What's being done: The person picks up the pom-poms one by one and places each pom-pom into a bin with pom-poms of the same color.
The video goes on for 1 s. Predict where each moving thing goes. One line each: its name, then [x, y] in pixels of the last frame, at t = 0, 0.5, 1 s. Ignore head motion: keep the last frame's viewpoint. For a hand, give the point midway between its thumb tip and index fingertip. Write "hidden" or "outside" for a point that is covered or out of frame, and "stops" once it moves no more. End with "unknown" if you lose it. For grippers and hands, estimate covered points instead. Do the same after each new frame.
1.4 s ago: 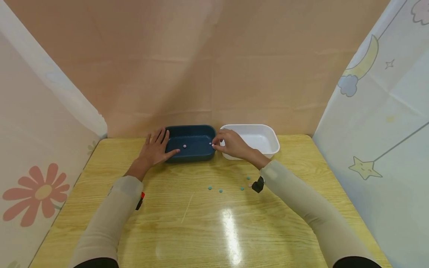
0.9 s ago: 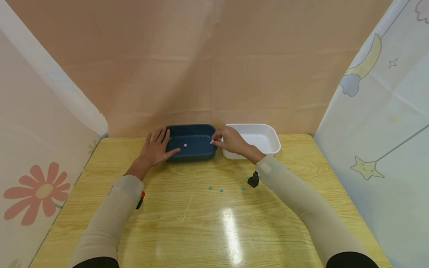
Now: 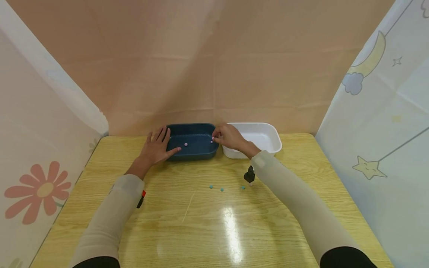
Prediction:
pink pom-pom: [213, 138] [212, 145] [197, 148]

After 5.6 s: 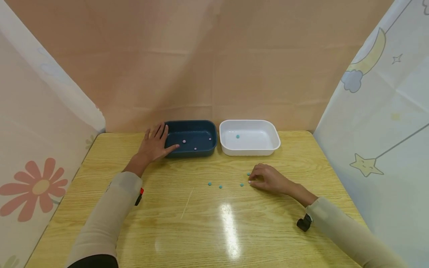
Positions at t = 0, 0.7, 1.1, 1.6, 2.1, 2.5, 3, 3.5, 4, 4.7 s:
pink pom-pom: [249, 182] [249, 181] [250, 177] [247, 170] [242, 162] [236, 154] [229, 146] [222, 141] [217, 139] [212, 136]
right hand: [253, 185] [253, 185] [253, 181] [252, 173] [247, 164] [239, 157] [232, 148] [225, 143] [220, 141] [214, 138]

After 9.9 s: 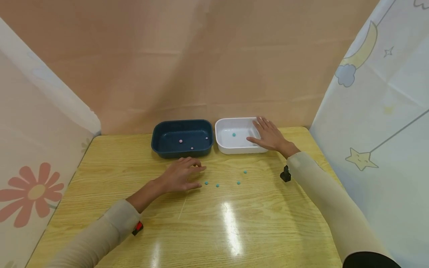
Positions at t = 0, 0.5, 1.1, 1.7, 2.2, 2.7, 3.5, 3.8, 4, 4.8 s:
blue pom-pom: [206, 183] [206, 183] [206, 183] [207, 183] [207, 181] [210, 174] [215, 156] [215, 150] [215, 144] [217, 130]
left hand: [206, 179] [207, 184] [208, 185] [210, 186] [210, 184] [212, 177] [218, 159] [217, 152] [219, 147] [221, 131]

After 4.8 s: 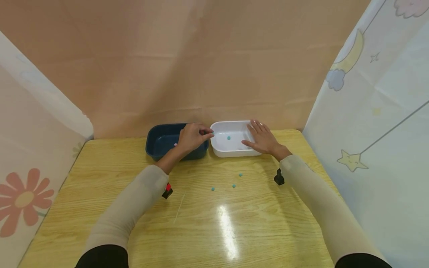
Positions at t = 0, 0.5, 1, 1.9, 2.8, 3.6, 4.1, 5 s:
blue pom-pom: [212, 133] [216, 131] [220, 130] [242, 145] stops
left hand: [216, 134] [219, 132] [223, 130] [223, 129] [222, 135] [225, 147] [222, 158] [216, 177]

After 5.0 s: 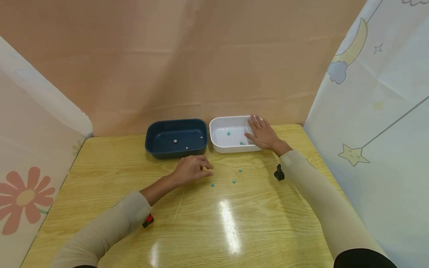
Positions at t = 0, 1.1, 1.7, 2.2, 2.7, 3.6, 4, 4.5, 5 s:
blue pom-pom: [212, 185] [212, 184] [213, 184] [214, 182] [215, 171] [217, 151] [218, 144] [220, 137] [220, 131]
left hand: [216, 173] [216, 187] [216, 188] [217, 184] [218, 173] [221, 153] [222, 145] [223, 138] [223, 131]

